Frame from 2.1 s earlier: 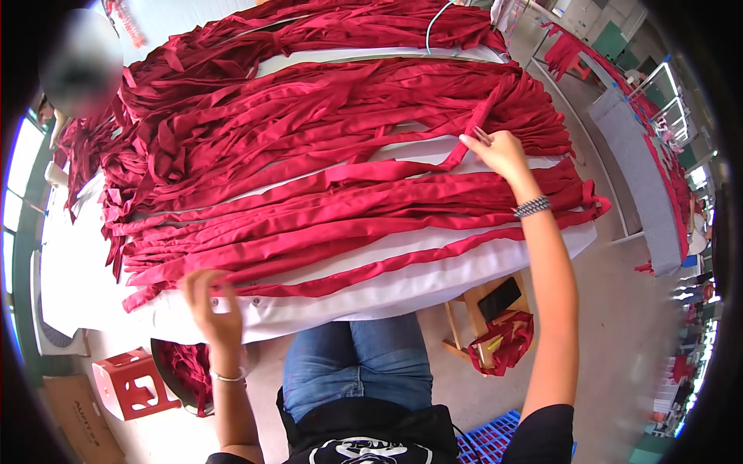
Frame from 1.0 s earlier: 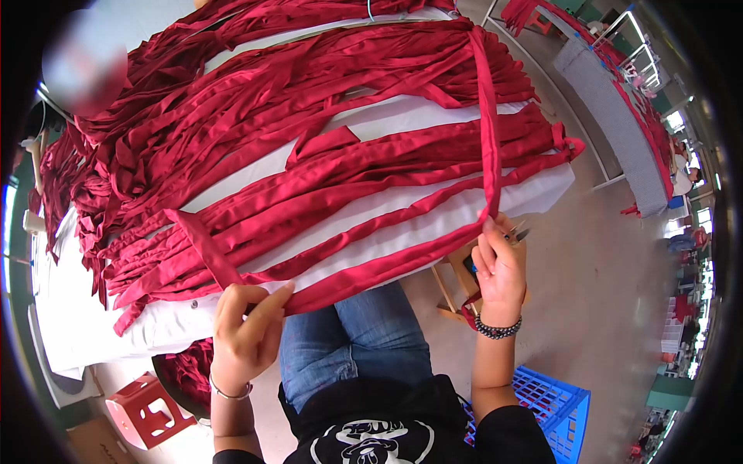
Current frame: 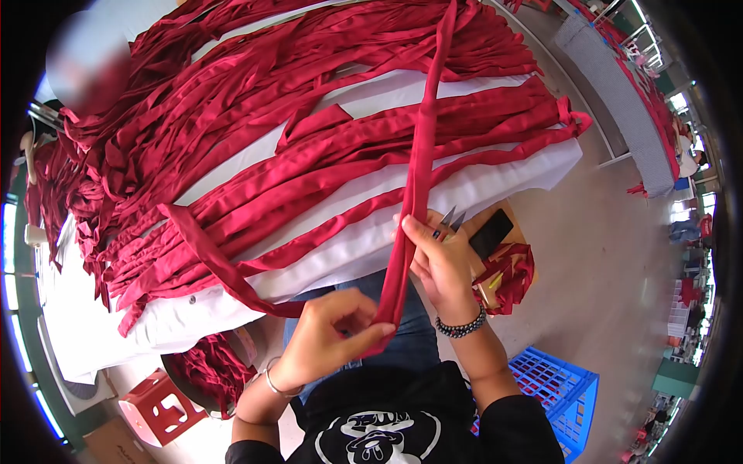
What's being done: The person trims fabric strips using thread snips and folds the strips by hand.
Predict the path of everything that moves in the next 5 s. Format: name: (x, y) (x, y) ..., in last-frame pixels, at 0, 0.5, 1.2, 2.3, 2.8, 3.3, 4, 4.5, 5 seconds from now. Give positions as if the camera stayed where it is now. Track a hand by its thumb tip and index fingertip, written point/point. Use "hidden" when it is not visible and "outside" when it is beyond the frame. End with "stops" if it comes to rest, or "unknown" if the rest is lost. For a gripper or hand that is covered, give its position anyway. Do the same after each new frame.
red fabric strip: (385, 319) (370, 322) (363, 346) (361, 343) (383, 316) (368, 320) (375, 313) (380, 304) (364, 308)
thread snips: (447, 226) (413, 318) (432, 273) (409, 310) (426, 237) (404, 296) (419, 299) (414, 317) (422, 322)
left hand: (384, 328)/(374, 321) (359, 269)/(372, 275) (348, 300)/(355, 299) (356, 271)/(353, 257) (370, 326)/(365, 307) (353, 295)/(346, 270) (353, 304)/(356, 301) (361, 317)/(356, 307) (345, 307)/(342, 292)
right hand: (412, 217)/(394, 222) (374, 322)/(386, 349) (388, 271)/(382, 272) (373, 302)/(367, 310) (384, 234)/(379, 238) (361, 309)/(366, 293) (369, 306)/(374, 301) (368, 307)/(375, 291) (364, 313)/(367, 299)

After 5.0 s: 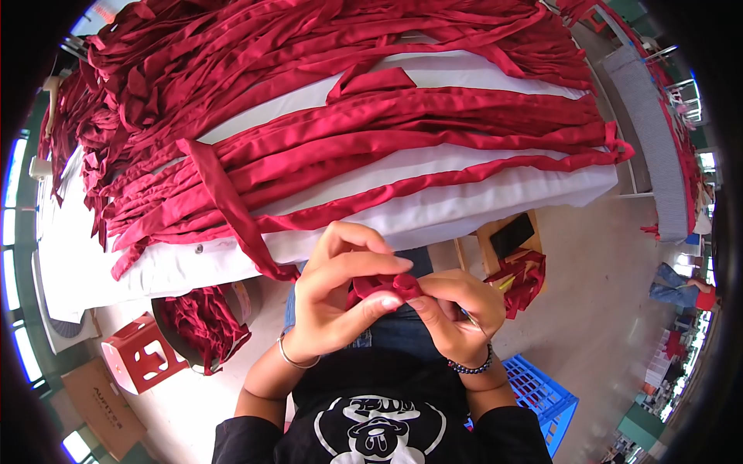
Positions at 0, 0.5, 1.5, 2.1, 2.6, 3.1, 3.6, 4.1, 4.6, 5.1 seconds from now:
red fabric strip: (385, 287) (330, 281) (255, 242) (408, 106) (286, 137) hidden hidden hidden hidden hidden
red fabric strip: hidden hidden hidden hidden hidden (252, 90) (250, 90) (201, 205) (338, 259) (341, 292)
thread snips: (471, 318) (466, 330) hidden hidden hidden (351, 143) (414, 141) (390, 193) (358, 262) (335, 308)
left hand: (392, 288)/(392, 271) (419, 306)/(426, 282) (80, 198)/(80, 179) (160, 174)/(145, 165) (108, 214)/(110, 180) (126, 183)/(130, 169) (158, 158)/(159, 147) (155, 277)/(138, 282) (289, 308)/(273, 288) (309, 311)/(308, 295)
right hand: (409, 297)/(417, 283) (438, 324)/(442, 308) (474, 295)/(475, 284) (653, 121)/(657, 122) (620, 105)/(624, 94) (359, 141)/(341, 119) (397, 142)/(395, 132) (259, 204)/(257, 205) (306, 268)/(315, 257) (326, 314)/(336, 288)

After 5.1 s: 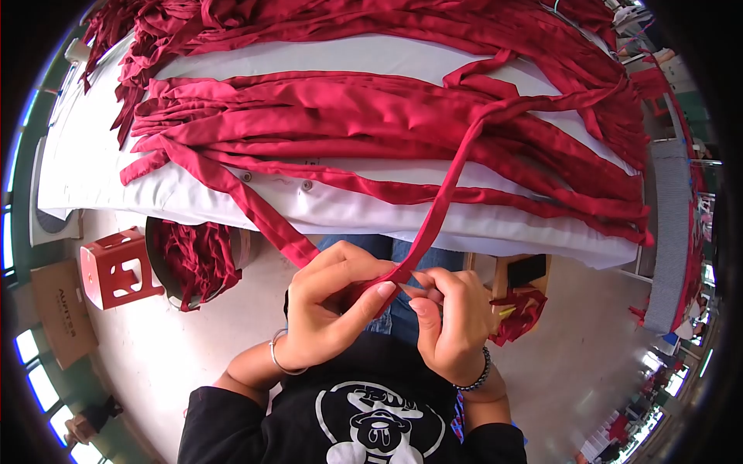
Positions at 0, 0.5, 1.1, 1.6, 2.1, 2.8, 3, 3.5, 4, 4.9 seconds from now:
red fabric strip: (401, 274) (416, 263) (389, 265) (387, 268) (389, 272) (390, 272) (392, 273) (407, 278) (436, 268) (442, 275)
thread snips: (418, 292) (415, 289) (413, 288) (401, 287) (410, 299) (409, 295) (410, 299) (459, 287) (485, 317) (481, 308)
left hand: (387, 288)/(394, 270) (388, 289)/(395, 276) (375, 281)/(369, 270) (376, 291)/(373, 283) (377, 293)/(372, 290) (378, 294)/(377, 292) (382, 292)/(381, 289) (401, 313)/(402, 303) (449, 291)/(458, 276) (455, 295)/(465, 265)
right hand: (405, 296)/(426, 272) (393, 292)/(422, 276) (399, 295)/(426, 277) (391, 295)/(417, 280) (394, 301)/(417, 291) (402, 298)/(426, 290) (401, 300)/(423, 291) (418, 279)/(433, 278) (448, 314)/(455, 298) (457, 301)/(492, 274)

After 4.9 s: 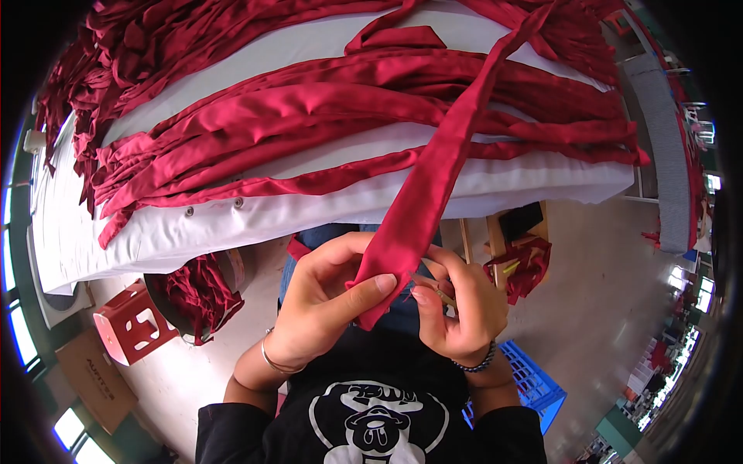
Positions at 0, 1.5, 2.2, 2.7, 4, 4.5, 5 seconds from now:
red fabric strip: (395, 255) (386, 256) (386, 257) (382, 241) (394, 237) (390, 236) (369, 217)
thread snips: (432, 288) (421, 295) (420, 291) (424, 291) (423, 289) (445, 246) (437, 274)
left hand: (389, 282)/(396, 243) (384, 280)/(386, 244) (385, 285)/(390, 245) (378, 255)/(387, 232) (382, 260)/(389, 243) (366, 296)/(385, 228) (360, 274)/(364, 237)
right hand: (404, 284)/(436, 246) (400, 291)/(424, 272) (399, 291)/(421, 276) (395, 289)/(417, 263) (403, 284)/(418, 269) (402, 244)/(414, 237) (385, 283)/(418, 234)

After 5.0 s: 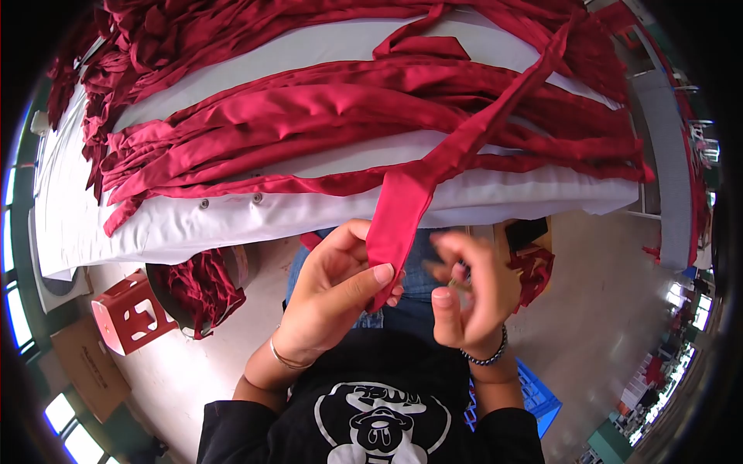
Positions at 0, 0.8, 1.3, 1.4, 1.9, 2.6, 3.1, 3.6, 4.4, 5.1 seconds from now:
red fabric strip: (397, 220) (396, 233) (404, 242) (403, 242) (375, 306) (435, 287) (411, 310) (355, 299) (328, 308) (316, 326)
thread snips: (460, 278) (419, 286) (439, 291) (490, 299) (401, 326) (470, 263) (449, 282) (357, 195) (389, 292) (373, 276)
left hand: (386, 275)/(390, 240) (384, 280)/(385, 243) (391, 280)/(398, 249) (389, 280)/(397, 257) (295, 318)/(294, 291) unknown
right hand: (411, 285)/(443, 239) (398, 289)/(423, 272) (408, 306)/(435, 276) (406, 330)/(443, 263) (413, 310)/(391, 302) (426, 259)/(422, 265) (422, 280)/(419, 289) (311, 232)/(319, 212) (348, 294)/(350, 289) (329, 275)/(329, 266)

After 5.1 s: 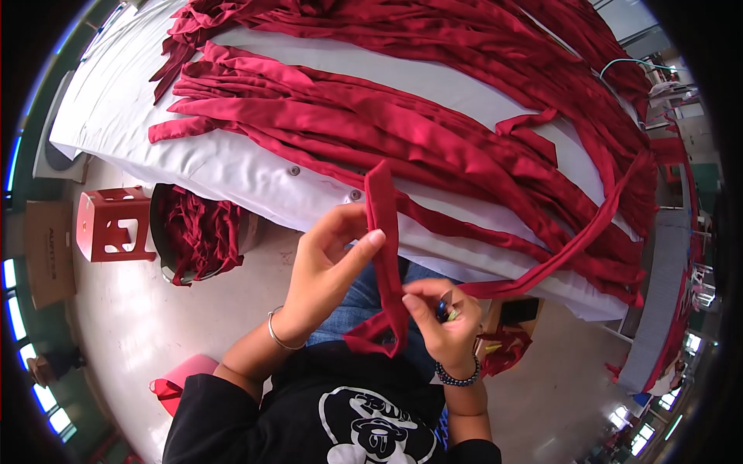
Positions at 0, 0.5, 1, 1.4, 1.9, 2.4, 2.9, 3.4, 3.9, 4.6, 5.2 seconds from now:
red fabric strip: (383, 334) (426, 302) (439, 307) (436, 296) (434, 307) (481, 311) (462, 316) (490, 333) (530, 345) (548, 314) (548, 319)
thread snips: (446, 309) (484, 289) (491, 312) (482, 349) (488, 334) (443, 359) (509, 316) (533, 352) (569, 372) (565, 336) (553, 346)
left hand: (379, 239)/(380, 215) (421, 317)/(419, 292) (420, 322)/(421, 313) (424, 310)/(433, 303) (433, 296)/(433, 273) (422, 294)/(420, 290) (276, 245)/(283, 257) (378, 357)/(391, 327) (515, 340)/(505, 344) (559, 299)/(551, 295) (583, 267)/(563, 283)
right hand: (407, 294)/(410, 287) (423, 297)/(441, 279) (438, 311)/(451, 304) (447, 311)/(462, 296) (442, 315)/(451, 301) (425, 332)/(438, 329) (495, 299)/(498, 298) (514, 334)/(508, 327) (552, 349)/(545, 350) (548, 328)/(548, 317) (550, 331)/(528, 344)

